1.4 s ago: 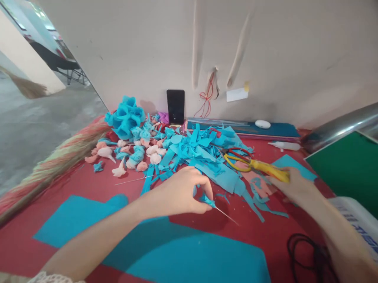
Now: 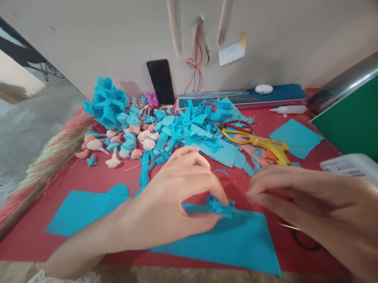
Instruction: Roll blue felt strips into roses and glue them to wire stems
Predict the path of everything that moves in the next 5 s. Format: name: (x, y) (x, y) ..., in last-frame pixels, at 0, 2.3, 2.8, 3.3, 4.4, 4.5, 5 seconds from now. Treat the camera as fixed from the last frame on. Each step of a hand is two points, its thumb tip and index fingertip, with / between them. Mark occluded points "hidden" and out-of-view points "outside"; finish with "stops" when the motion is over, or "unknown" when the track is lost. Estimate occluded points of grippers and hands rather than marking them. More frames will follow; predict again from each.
blue felt rose on a wire stem: (220, 208) (225, 217) (225, 212) (228, 205) (228, 196) (227, 195) (230, 185)
left hand: (217, 207)/(223, 209) (223, 211)/(231, 219) (229, 218)/(234, 218) (226, 211)/(238, 208) (226, 212)/(240, 165) (224, 211)/(240, 166) (223, 204)/(237, 154)
right hand: (248, 190)/(251, 206) (237, 216)/(249, 248) unknown

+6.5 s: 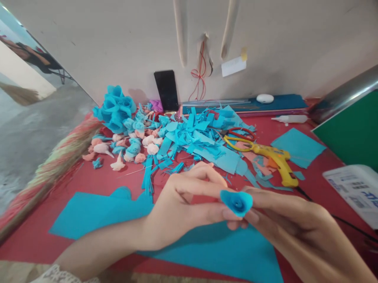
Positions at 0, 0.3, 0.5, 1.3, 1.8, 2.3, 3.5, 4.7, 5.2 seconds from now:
blue felt rose on a wire stem: (237, 203) (236, 198) (233, 192) (231, 196) (226, 196) (228, 194) (232, 201) (231, 194) (231, 201)
left hand: (242, 216)/(254, 206) (249, 217)/(259, 208) (247, 213)/(250, 208) (244, 212)/(249, 207) (226, 205)/(241, 205) (225, 207)/(243, 197) (245, 218)/(254, 207) (243, 214)/(248, 210) (247, 223)/(245, 219)
right hand: (236, 209)/(225, 215) (235, 207)/(234, 234) (240, 209)/(238, 233) (256, 212)/(250, 220) (249, 207)/(238, 218) (250, 203)/(241, 215) (246, 212)/(246, 225) (248, 209)/(253, 237) (250, 216)/(244, 234)

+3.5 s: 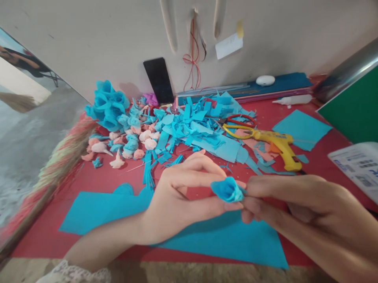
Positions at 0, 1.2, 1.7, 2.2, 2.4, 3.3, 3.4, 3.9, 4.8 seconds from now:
blue felt rose on a wire stem: (228, 190) (227, 182) (227, 190) (227, 195) (227, 195) (175, 142) (181, 144) (216, 177) (219, 181)
left hand: (241, 207)/(251, 194) (240, 203)/(245, 198) (245, 211)/(243, 208) (244, 214)/(243, 208) (242, 211)/(241, 205) (188, 151)/(183, 143) (193, 155)/(192, 152) (227, 190)/(233, 183) (233, 199)/(242, 192)
right hand: (243, 200)/(244, 213) (245, 197)/(251, 225) (249, 203)/(242, 223) (248, 208)/(241, 220) (246, 204)/(238, 218) (269, 179)/(264, 190) (269, 182)/(254, 178) (239, 188)/(242, 213) (239, 197)/(241, 217)

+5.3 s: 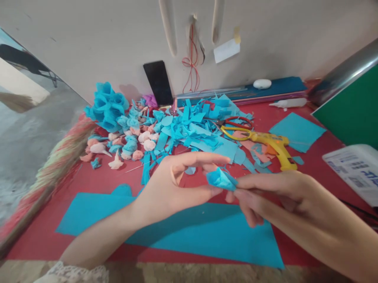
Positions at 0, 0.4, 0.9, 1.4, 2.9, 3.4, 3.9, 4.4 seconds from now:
blue felt rose on a wire stem: (221, 180) (221, 185) (222, 187) (223, 188) (222, 179) (222, 181) (218, 192) (195, 178)
left hand: (220, 195)/(231, 162) (218, 196)/(233, 173) (222, 199)/(231, 195) (227, 208)/(241, 190) (230, 196)/(238, 192) (229, 198)/(241, 175) (212, 201)/(229, 200) (193, 182)/(203, 183)
right hand: (237, 190)/(257, 226) (234, 194)/(261, 229) (235, 194)/(256, 229) (236, 194)/(269, 238) (233, 195)/(246, 226) (232, 193)/(255, 229) (231, 207)/(254, 241) (239, 198)/(248, 227)

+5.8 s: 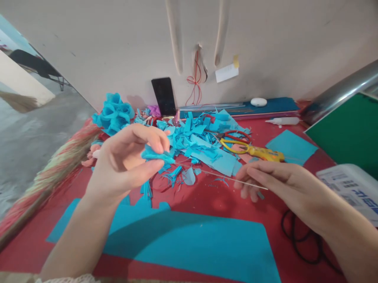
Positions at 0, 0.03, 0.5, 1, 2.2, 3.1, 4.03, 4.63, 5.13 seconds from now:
right hand: (241, 171)/(239, 185) (241, 171)/(239, 186) (234, 179)/(240, 191) unknown

